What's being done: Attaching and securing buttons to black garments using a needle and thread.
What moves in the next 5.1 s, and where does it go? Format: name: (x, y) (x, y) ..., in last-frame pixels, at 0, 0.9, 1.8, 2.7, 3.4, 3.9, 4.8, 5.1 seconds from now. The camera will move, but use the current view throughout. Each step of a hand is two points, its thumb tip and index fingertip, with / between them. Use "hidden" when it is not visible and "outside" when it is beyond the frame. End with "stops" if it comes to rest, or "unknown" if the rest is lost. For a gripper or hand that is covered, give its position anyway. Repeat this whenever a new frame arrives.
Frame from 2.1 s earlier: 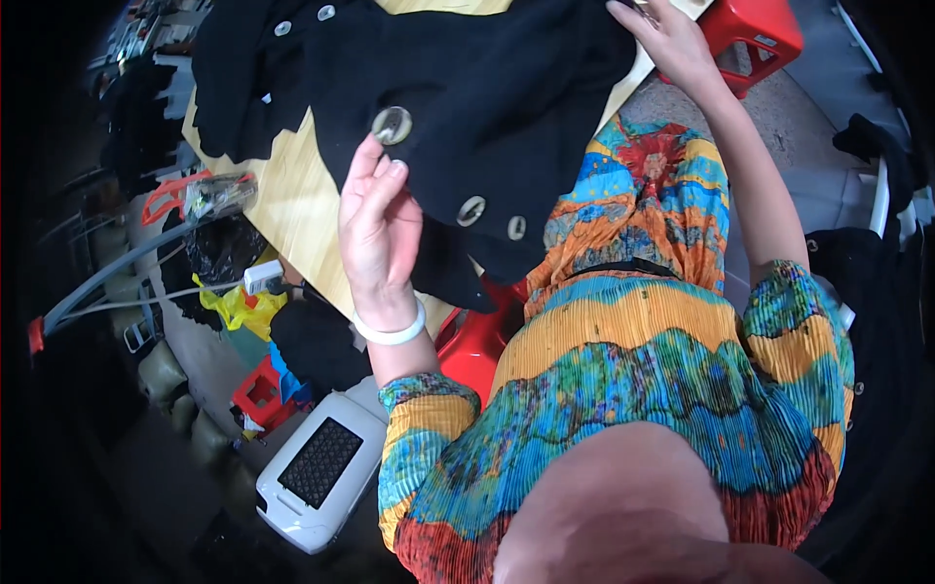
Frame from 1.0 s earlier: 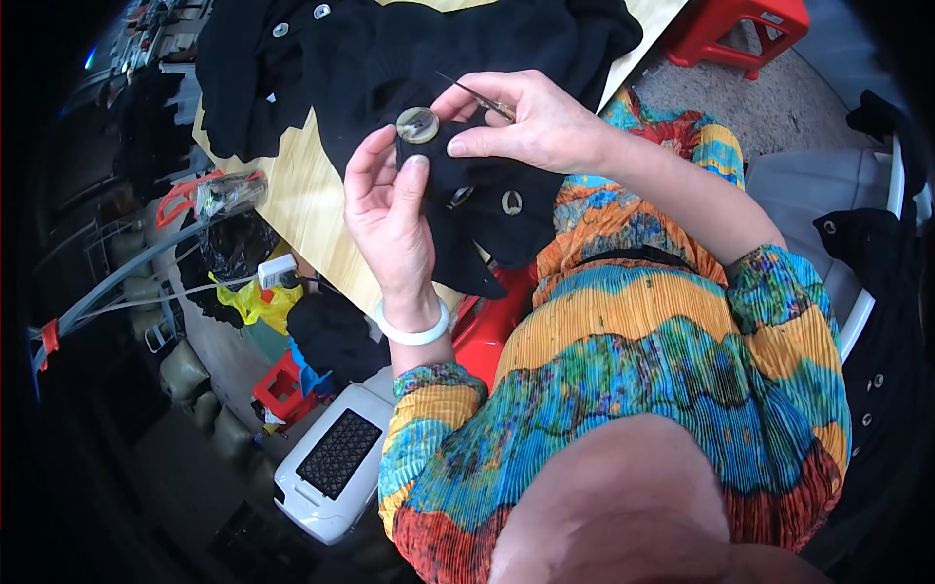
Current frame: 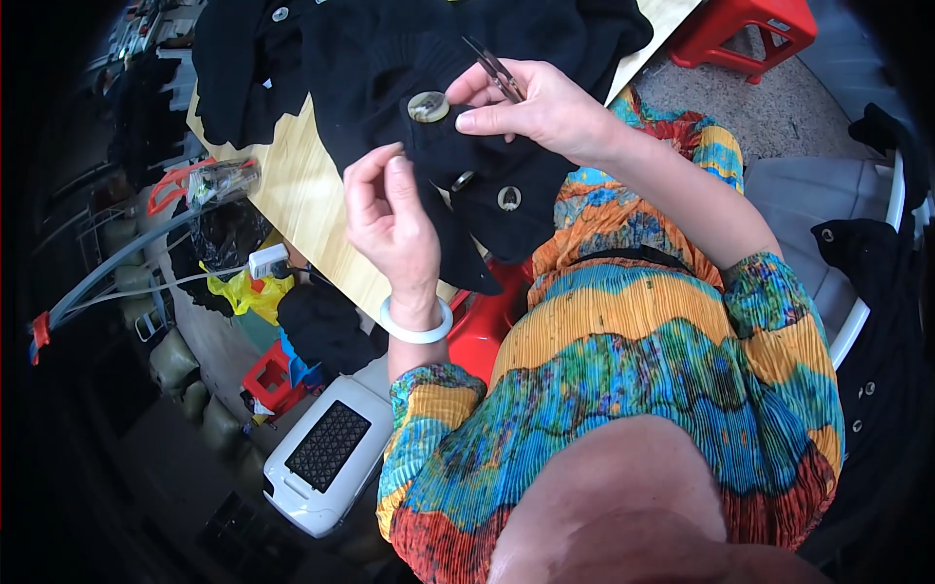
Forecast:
black knit cardigan with large buttons: (438, 95) (445, 100) (451, 94) (461, 103) (460, 109) (448, 95) (452, 115) (459, 106)
metal thread snips: (495, 72) (468, 110) (502, 118) (514, 31) (509, 41) (477, 129) (524, 67) (505, 165)
left hand: (400, 158)/(386, 144) (426, 173)/(415, 122) (435, 175)/(436, 139) (500, 157)/(471, 116) (423, 160)/(436, 128) (413, 137)/(445, 129) (405, 170)/(412, 125) (405, 169)/(403, 124)
right hand: (462, 123)/(452, 103) (464, 161)/(416, 118) (466, 135)/(467, 126) (465, 63)/(470, 52) (477, 65)/(478, 50) (468, 149)/(465, 118) (495, 82)/(500, 60) (514, 185)/(517, 160)

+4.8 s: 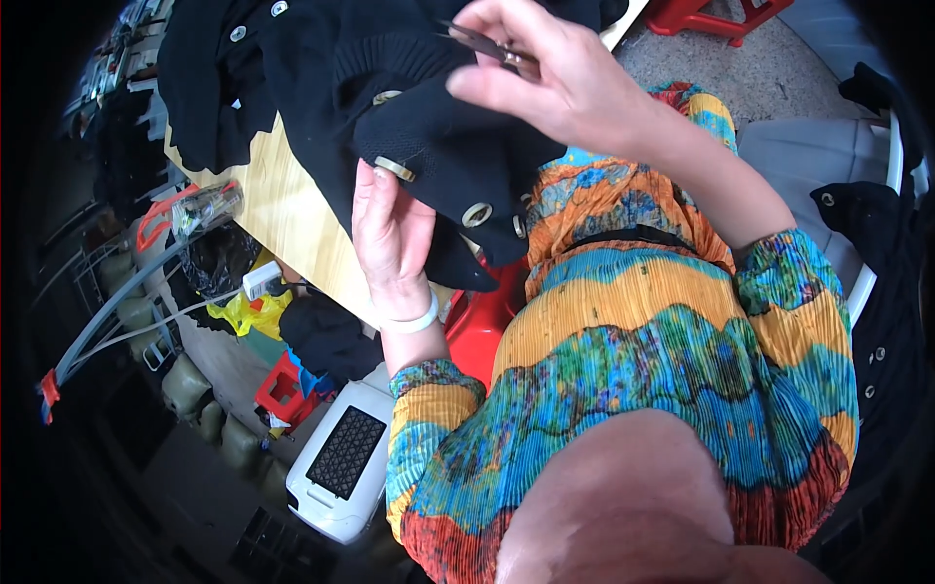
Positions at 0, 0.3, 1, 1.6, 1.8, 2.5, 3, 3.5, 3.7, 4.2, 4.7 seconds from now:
black knit cardigan with large buttons: (424, 109) (430, 99) (433, 96) (432, 95) (432, 94) (436, 93) (434, 107) (447, 103) (443, 111) (447, 105) (433, 91)
metal thread snips: (494, 50) (482, 161) (473, 160) (476, 154) (474, 149) (465, 149) (500, 46) (519, 23) (527, 13) outside (475, 51)
left hand: (380, 174)/(383, 125) (379, 173)/(372, 125) (371, 181)/(373, 132) (377, 177)/(374, 137) (379, 173)/(378, 135) (391, 172)/(393, 134) (374, 182)/(395, 130) (362, 157)/(397, 115) (331, 112)/(370, 76) (374, 134)/(399, 126) (378, 133)/(407, 88)
right hand: (462, 71)/(467, 45) (493, 182)/(496, 152) (478, 182)/(489, 166) (479, 175)/(491, 158) (476, 168)/(489, 152) (474, 167)/(473, 143) (464, 75)/(468, 41) outside (485, 44)/outside (419, 24)/outside (450, 81)/(413, 44)

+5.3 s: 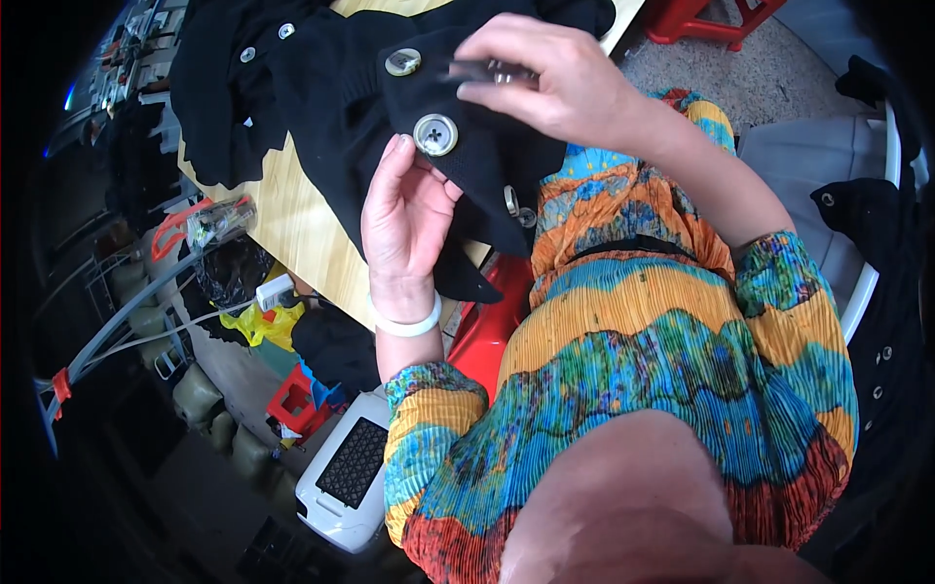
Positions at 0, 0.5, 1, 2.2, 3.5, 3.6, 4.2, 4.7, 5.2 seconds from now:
metal thread snips: (491, 72) (489, 133) (486, 140) (492, 125) (481, 144) (481, 144) (489, 142) (497, 124) (489, 187)
left hand: (400, 139)/(421, 123) (409, 152)/(422, 140) (418, 150)/(428, 137) (413, 149)/(441, 124) (416, 147)/(427, 145) (418, 146)/(427, 148) (414, 147)/(421, 146) (417, 144)/(425, 143) (437, 142)/(441, 142)
right hand: (471, 98)/(474, 64) (504, 151)/(508, 121) (500, 153)/(507, 131) (488, 141)/(473, 115) (505, 155)/(502, 129) (504, 156)/(501, 130) (505, 155)/(504, 129) (506, 144)/(500, 115) (502, 168)/(479, 161)

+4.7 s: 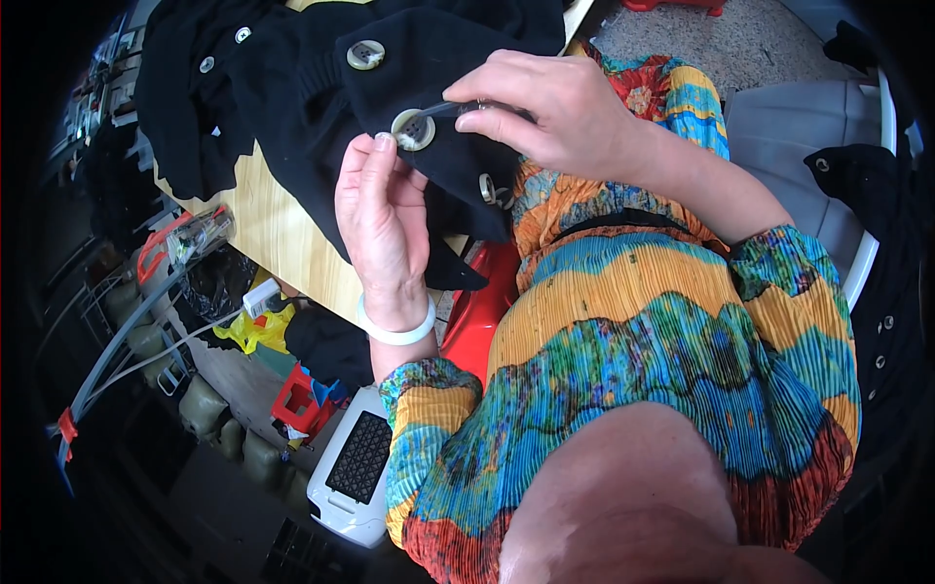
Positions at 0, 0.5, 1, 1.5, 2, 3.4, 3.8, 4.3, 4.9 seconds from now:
black knit cardigan with large buttons: (400, 96) (404, 97) (406, 99) (400, 105) (390, 106) (412, 100) (412, 98) (411, 119) (393, 135)
metal thread snips: (460, 108) (458, 177) (498, 103) (438, 151) (440, 163) (464, 148) (466, 121) (447, 28) (385, 105)
left hand: (376, 139)/(385, 138) (399, 135)/(403, 134) (387, 135)/(403, 122) (398, 168)/(402, 152) (387, 167)/(397, 144) (369, 189)/(386, 155) (368, 181)/(376, 143) (339, 169)/(361, 129) (313, 140)/(342, 110)
right hand: (472, 129)/(462, 98) (471, 154)/(444, 150) (490, 119)/(466, 79) (458, 128)/(438, 120) (458, 146)/(424, 135) (472, 174)/(469, 141) (470, 135)/(466, 105) (423, 78)/(411, 54) (374, 123)/(345, 78)

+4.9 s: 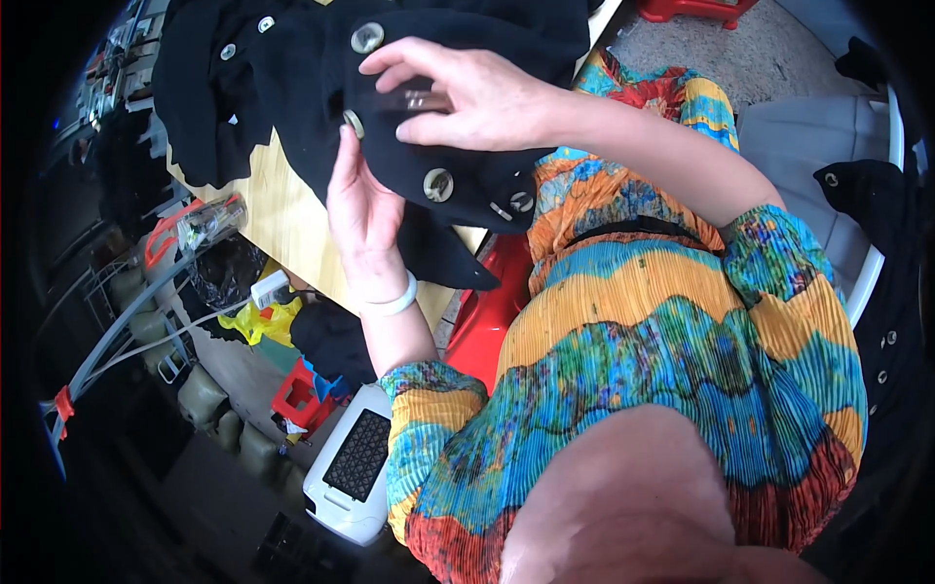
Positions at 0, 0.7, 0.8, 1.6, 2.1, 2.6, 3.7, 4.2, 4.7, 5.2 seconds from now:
black knit cardigan with large buttons: (416, 131) (425, 132) (425, 131) (414, 105) (434, 114) (439, 108) (439, 109) (417, 121) (415, 131) (422, 131)
metal thread snips: (412, 101) (386, 48) (398, 40) (466, 136) (544, 36) (502, 166) (507, 136) (480, 145) (409, 65) (435, 40)
left hand: (336, 131)/(367, 104) (466, 183)/(442, 170) (467, 184)/(448, 173) (415, 156)/(436, 126) (419, 205)/(405, 134) (420, 202)/(389, 138) (400, 215)/(411, 146) (359, 174)/(393, 126) (412, 193)/(413, 176) (365, 202)/(379, 160)
right hand: (401, 117)/(374, 72) (385, 72)/(380, 43) (394, 67)/(389, 36) (475, 131)/(460, 117) (514, 65)/(506, 25) (507, 197)/(508, 164) (498, 159)/(497, 134) (474, 167)/(439, 111) (403, 110)/(393, 74) (425, 80)/(414, 45)

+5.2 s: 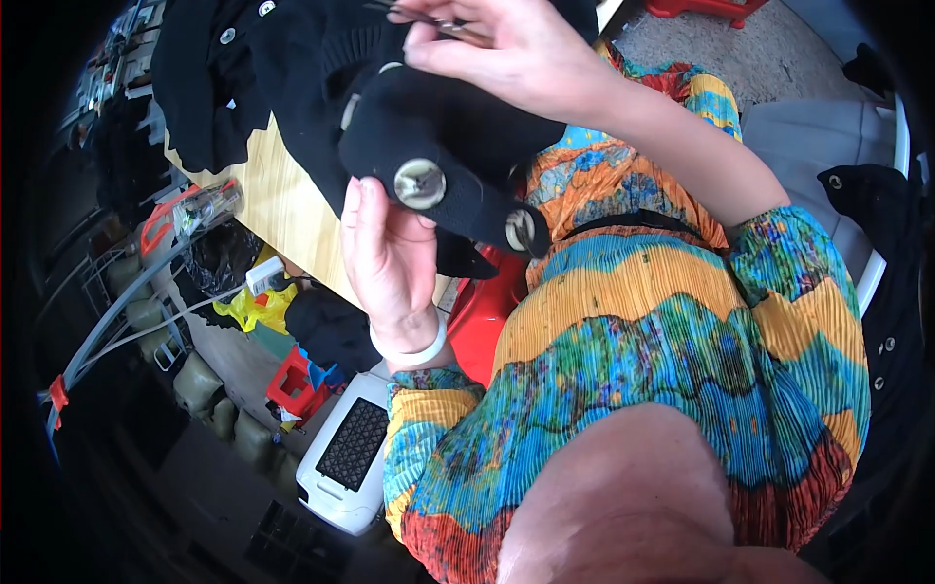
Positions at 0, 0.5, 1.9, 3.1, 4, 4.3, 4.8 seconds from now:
black knit cardigan with large buttons: (416, 114) (413, 88) (417, 90) (409, 79) (425, 92) (427, 89) (424, 99)
metal thread snips: (431, 20) (478, 112) (484, 98) (452, 98) (489, 103) (480, 120) (498, 94)
left hand: (355, 187)/(370, 144) (358, 152)/(388, 123) (456, 171)/(419, 117) (463, 133)/(446, 113) (406, 128)/(413, 122) (413, 127)/(421, 121) (365, 134)/(384, 123)
right hand: (420, 61)/(410, 27) (468, 144)/(461, 122) (476, 131)/(480, 108) (448, 122)/(456, 109) (485, 120)/(491, 94) (486, 133)/(492, 106) (482, 134)/(469, 81)

